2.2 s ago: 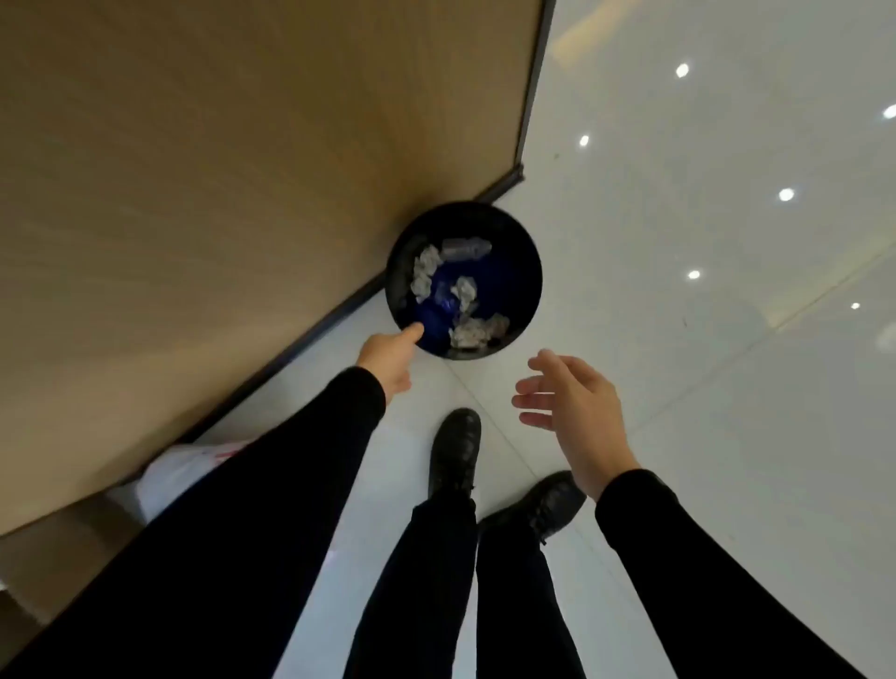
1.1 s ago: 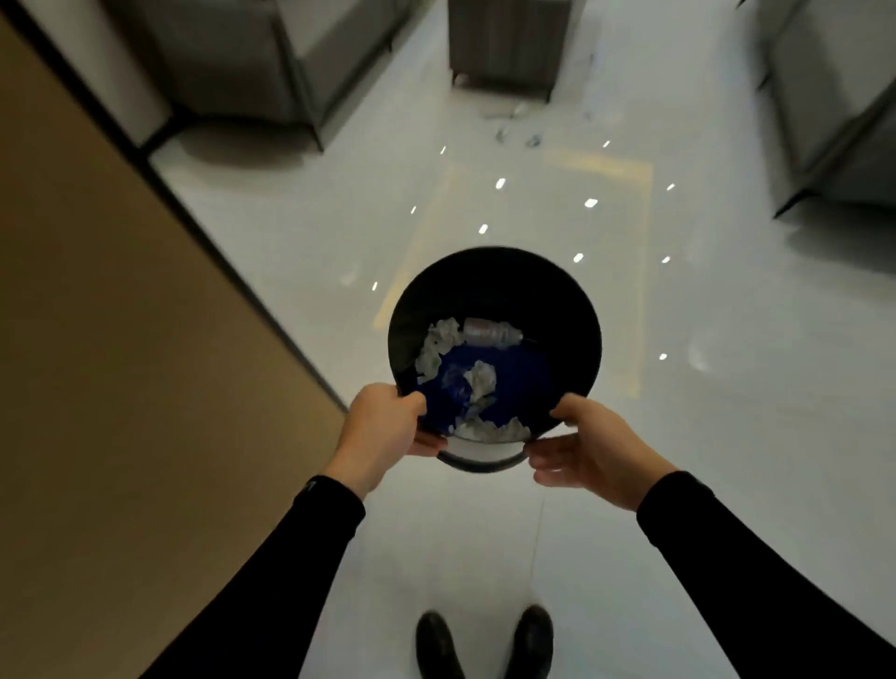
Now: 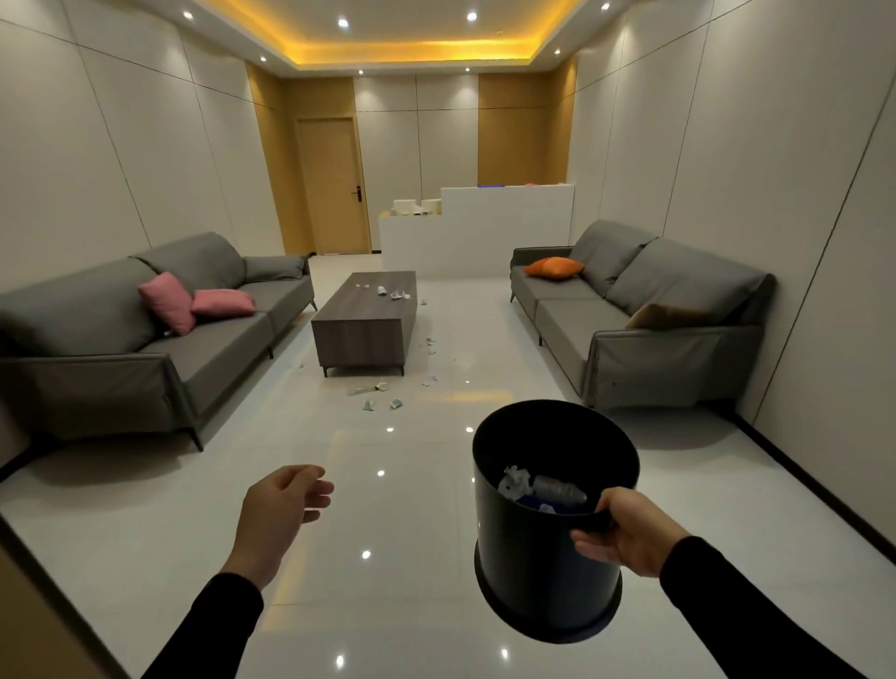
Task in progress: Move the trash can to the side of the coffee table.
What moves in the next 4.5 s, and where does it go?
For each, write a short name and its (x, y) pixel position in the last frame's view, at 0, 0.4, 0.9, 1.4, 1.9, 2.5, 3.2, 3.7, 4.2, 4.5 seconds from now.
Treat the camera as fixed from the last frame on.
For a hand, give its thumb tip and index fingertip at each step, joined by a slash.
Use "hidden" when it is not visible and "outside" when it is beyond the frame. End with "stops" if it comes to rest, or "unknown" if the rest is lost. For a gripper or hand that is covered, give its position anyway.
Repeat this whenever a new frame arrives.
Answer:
black trash can: (553, 515) (533, 479) (484, 368) (489, 325) (493, 292) (476, 267) (472, 261) (468, 251) (463, 249) (455, 251)
left hand: (310, 474)/(326, 476) (343, 459)/(355, 461) (362, 335)/(370, 337) (403, 293)/(410, 296) (424, 273)/(429, 276) (426, 256)/(430, 255) (433, 250)/(436, 250) (433, 246)/(436, 245) stops
right hand: (600, 517)/(585, 509) (571, 470)/(559, 472) (507, 359)/(501, 363) (506, 315)/(502, 319) (505, 283)/(502, 287) (486, 261)/(482, 261) (482, 252)/(479, 255) (477, 245)/(474, 246) (472, 242)/(470, 241) (467, 241)/(464, 243)

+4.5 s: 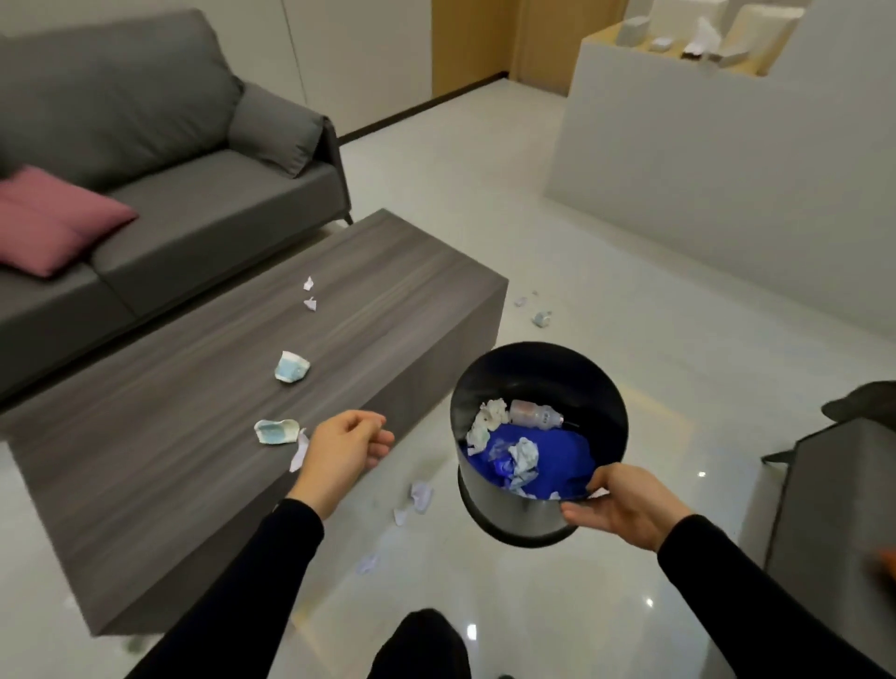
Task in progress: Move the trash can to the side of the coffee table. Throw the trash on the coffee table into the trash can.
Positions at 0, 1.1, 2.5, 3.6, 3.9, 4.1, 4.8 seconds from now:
black trash can: (538, 438) (485, 408) (476, 430) stops
flattened blue paper cup: (277, 431) (277, 431) (277, 431) (297, 426) (340, 372) (423, 364) hidden
crushed blue paper cup: (291, 367) (291, 367) (291, 367) (292, 376) (351, 355) (440, 352) hidden
torn white paper piece: (300, 451) hidden (301, 449) (296, 440) (337, 385) (422, 376) hidden
left hand: (370, 423)/(385, 423) (448, 410)/(455, 405) (303, 437)/(283, 446) (278, 441)/(277, 429) (324, 373)/(329, 375) (408, 365)/(409, 367) (421, 344)/(418, 340)
right hand: (589, 494)/(575, 480) (521, 406)/(513, 406) (335, 391)/(326, 388) (290, 370)/(295, 356) (355, 353)/(354, 353) (446, 357)/(444, 357) (445, 332)/(440, 327)

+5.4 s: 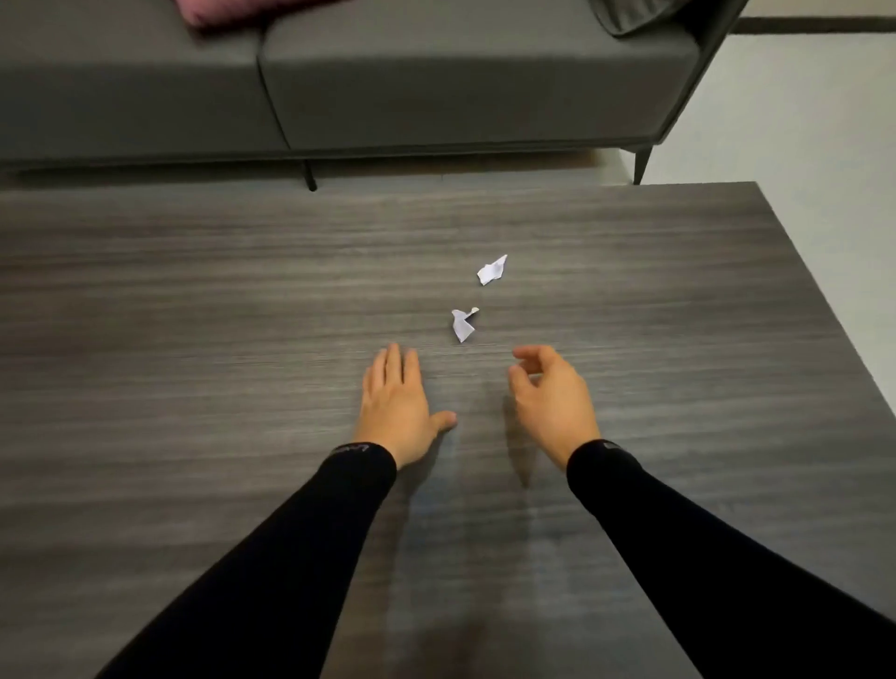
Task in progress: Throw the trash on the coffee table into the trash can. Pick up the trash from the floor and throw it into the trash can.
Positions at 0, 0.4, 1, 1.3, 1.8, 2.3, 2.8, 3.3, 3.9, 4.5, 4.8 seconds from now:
small white paper scrap: (491, 270) (491, 270) (472, 326) (532, 449) outside hidden hidden hidden hidden hidden hidden
left hand: (454, 405)/(406, 342) (458, 395)/(400, 339) (460, 400)/(401, 341) (450, 405)/(405, 347) outside outside outside outside outside outside outside/(345, 676)
right hand: (515, 366)/(513, 350) (459, 320)/(473, 320) (467, 329)/(469, 336) (515, 459)/(525, 463) outside outside outside outside outside outside outside

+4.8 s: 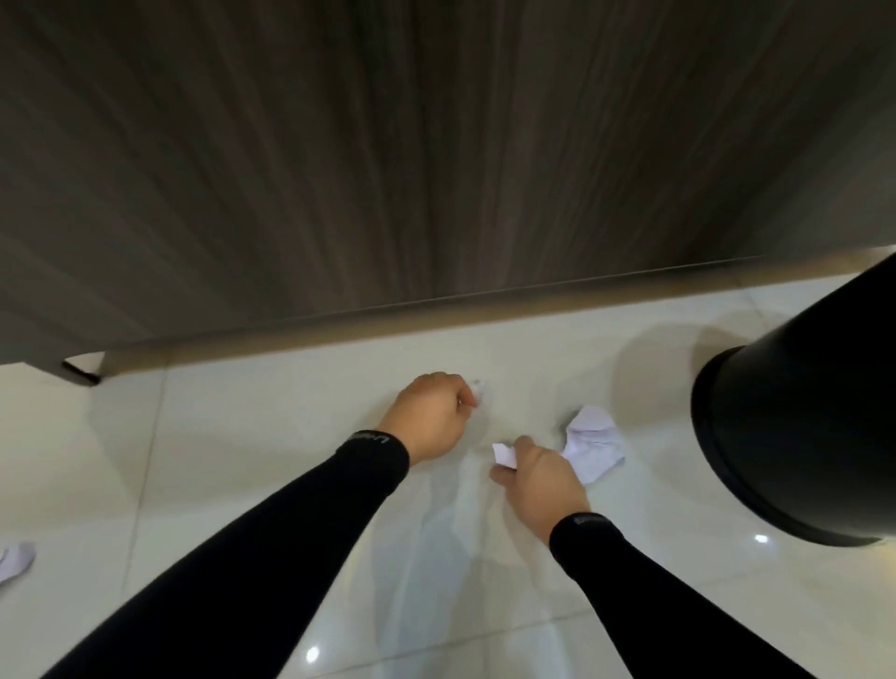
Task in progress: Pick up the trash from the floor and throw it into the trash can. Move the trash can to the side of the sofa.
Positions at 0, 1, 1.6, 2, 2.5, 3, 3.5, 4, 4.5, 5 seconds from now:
black trash can: (805, 420) (805, 420) (805, 420) (837, 404) hidden hidden hidden hidden hidden outside
large crumpled white paper: (592, 444) outside hidden hidden hidden hidden hidden hidden hidden hidden
left hand: (465, 396)/(471, 398) outside outside outside unknown
right hand: (494, 455)/(516, 450) outside outside outside unknown

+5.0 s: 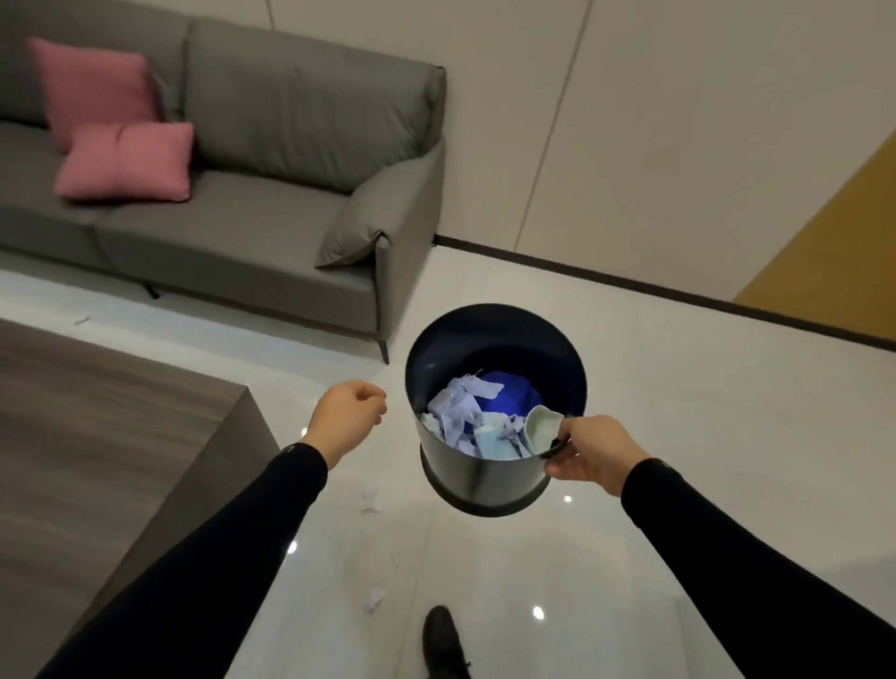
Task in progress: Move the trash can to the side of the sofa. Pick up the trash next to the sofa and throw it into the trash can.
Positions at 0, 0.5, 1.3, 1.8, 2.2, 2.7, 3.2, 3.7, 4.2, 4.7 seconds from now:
black trash can: (493, 406) (436, 358) (426, 422) (423, 434) stops
small white paper scrap: hidden hidden hidden hidden hidden outside outside outside (324, 609) (401, 535)
left hand: (377, 400)/(386, 396) (381, 370)/(385, 367) (397, 446)/(402, 444) (394, 475)/(396, 471) (332, 606)/(334, 598) outside outside outside outside (383, 601)/(382, 590)
right hand: (560, 439)/(550, 447) (490, 359)/(481, 360) (461, 419)/(456, 420) (421, 436)/(419, 433) (371, 557)/(363, 561) outside outside outside (315, 624)/(319, 614) (397, 547)/(404, 540)

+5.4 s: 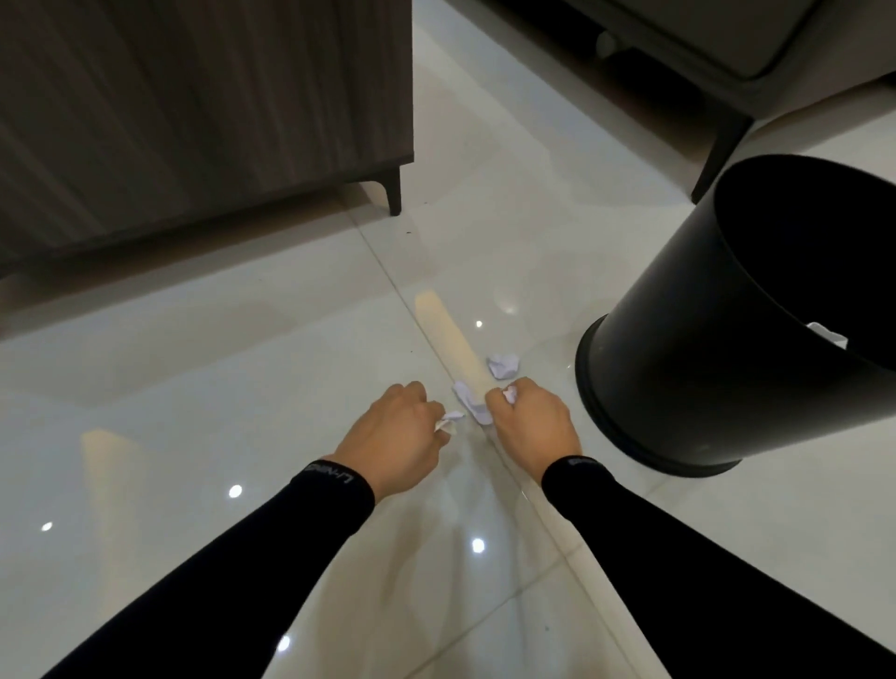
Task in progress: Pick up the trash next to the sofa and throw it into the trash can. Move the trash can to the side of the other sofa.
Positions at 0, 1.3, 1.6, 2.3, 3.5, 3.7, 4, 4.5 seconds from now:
blue and white paper cup: hidden (763, 188) outside hidden hidden hidden hidden hidden
crumpled white paper scrap: (448, 420) (859, 50) outside hidden hidden hidden hidden hidden
long white paper strip: (472, 403) outside outside hidden hidden hidden hidden hidden
left hand: (448, 416)/(433, 416) (812, 86)/(750, 159) outside (838, 156)/(812, 191) unknown
right hand: (495, 387)/(502, 390) outside outside outside/(891, 411) unknown

